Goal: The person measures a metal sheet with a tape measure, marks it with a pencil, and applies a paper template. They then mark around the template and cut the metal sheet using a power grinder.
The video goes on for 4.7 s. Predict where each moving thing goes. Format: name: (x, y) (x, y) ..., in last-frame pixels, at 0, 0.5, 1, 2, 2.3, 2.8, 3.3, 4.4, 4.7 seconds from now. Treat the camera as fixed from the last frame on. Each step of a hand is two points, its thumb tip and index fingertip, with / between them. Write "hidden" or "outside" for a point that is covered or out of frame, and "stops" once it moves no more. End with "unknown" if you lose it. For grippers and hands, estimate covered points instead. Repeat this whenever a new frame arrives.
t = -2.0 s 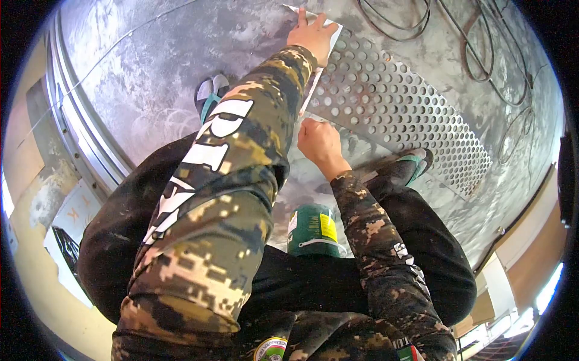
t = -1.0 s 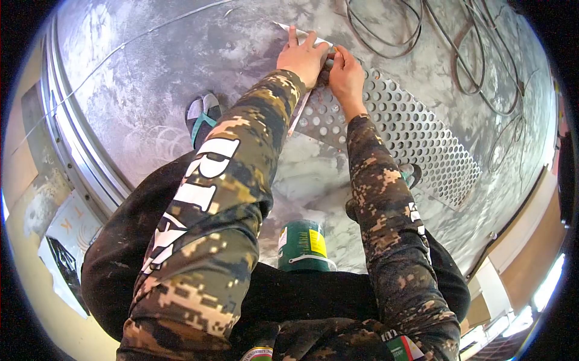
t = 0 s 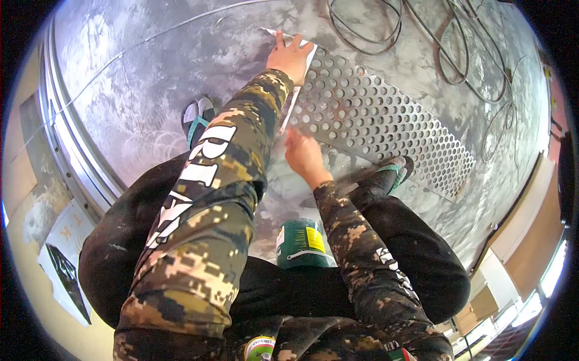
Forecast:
metal try square: (308, 54) (309, 72) (309, 146) (319, 204) (325, 202) (332, 207) (333, 205) (319, 212) (320, 215)
small marking pencil: (351, 103) (389, 164) (470, 259) hidden hidden hidden hidden hidden hidden
left hand: (294, 74)/(310, 46) (288, 89)/(306, 47) (297, 150)/(296, 104) (296, 187)/(301, 159) (296, 185)/(301, 158) (297, 185)/(304, 160) (299, 183)/(303, 159) (288, 175)/(300, 154) (289, 180)/(299, 157)
right hand: (290, 139)/(287, 131) (398, 181)/(392, 173) (468, 269)/(469, 262) outside outside outside outside outside outside

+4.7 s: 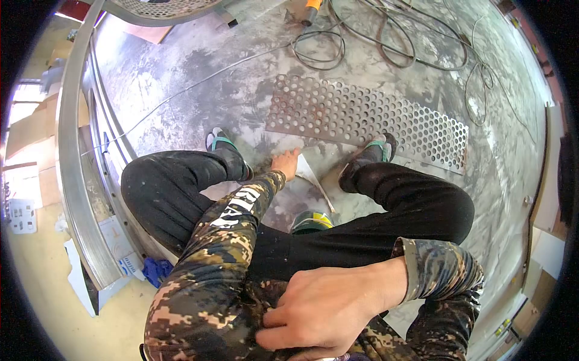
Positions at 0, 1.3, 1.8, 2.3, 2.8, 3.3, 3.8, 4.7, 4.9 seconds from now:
perforated metal sheet: (364, 117) (363, 121) (361, 122) (354, 95) (364, 11) outside (257, 19) (218, 115) (213, 112)
metal try square: (303, 168) (291, 183) stops
left hand: (290, 169)/(295, 151) (324, 139)/(322, 146) (321, 127)/(323, 135) (306, 113)/(304, 114) (273, 44)/(268, 36) (267, 2)/(271, 18) (187, 18)/(178, 35) (173, 120)/(168, 129) (167, 119)/(161, 129)
right hand: outside/(274, 340) (362, 101)/(366, 90) (358, 95)/(366, 86) (357, 60)/(363, 59) outside (488, 2)/(481, 3) (331, 23)/(323, 27) (243, 130)/(243, 137) (233, 129)/(231, 135)

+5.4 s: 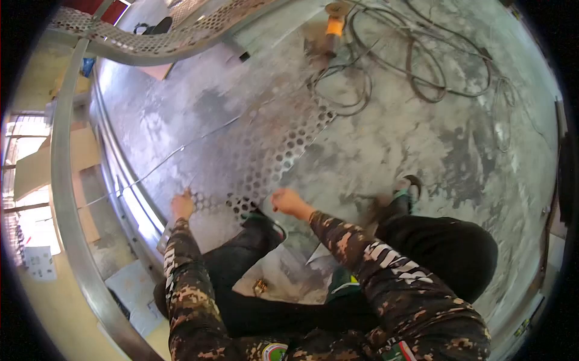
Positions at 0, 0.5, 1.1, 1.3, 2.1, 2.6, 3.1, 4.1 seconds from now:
perforated metal sheet: (237, 167) (256, 155) (243, 185) stops
left hand: (186, 191)/(182, 195) (202, 190)/(196, 196) (348, 159)/(350, 146) (469, 300)/(477, 289) unknown
right hand: (271, 203)/(271, 201) (306, 209)/(306, 205) (319, 217)/(319, 216) (315, 213)/(314, 213) (323, 259)/(322, 257) (324, 210)/(322, 208) (326, 212)/(325, 209) (326, 213)/(326, 211)

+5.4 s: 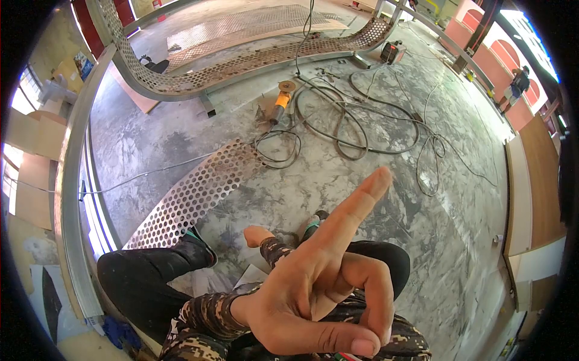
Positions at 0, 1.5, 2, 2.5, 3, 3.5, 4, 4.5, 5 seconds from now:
left hand: (369, 349)/(383, 178) (364, 266)/(363, 225) (362, 264)/(361, 224) (361, 268)/(366, 231) outside (163, 357)/outside (284, 201)/(285, 197) (194, 222)/(202, 229) (190, 222)/(193, 220)

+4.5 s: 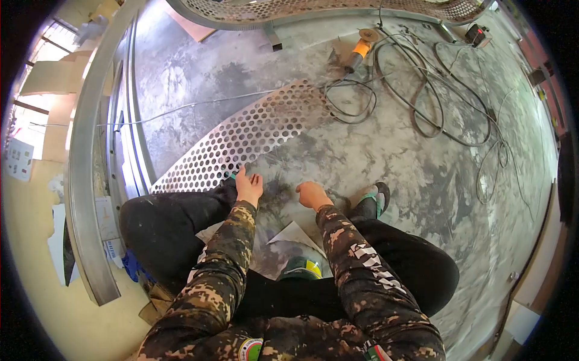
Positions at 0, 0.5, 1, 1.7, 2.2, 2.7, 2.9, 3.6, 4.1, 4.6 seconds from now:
perforated metal sheet: (235, 140) (234, 137) (230, 135) (249, 121) (244, 126) (247, 147) (248, 149) (240, 151) (231, 150) (243, 150)
left hand: (241, 165)/(248, 172) (237, 164)/(239, 162) (233, 160)/(235, 158) (234, 149)/(229, 146) (233, 149)/(229, 140) (228, 169)/(229, 165) (228, 167)/(227, 163) (240, 178)/(239, 172) (235, 169)/(237, 168) (237, 168)/(240, 168)

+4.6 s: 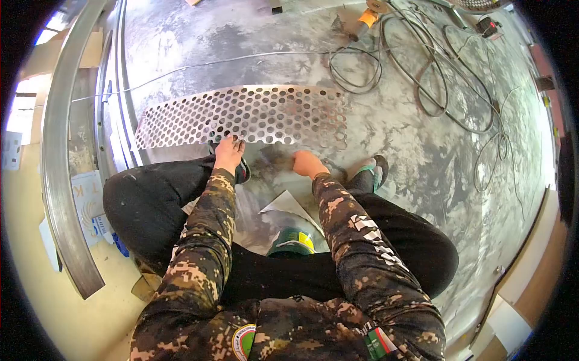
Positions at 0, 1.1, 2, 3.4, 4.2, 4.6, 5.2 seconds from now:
left hand: (229, 134)/(232, 134) (238, 135)/(238, 135) stops

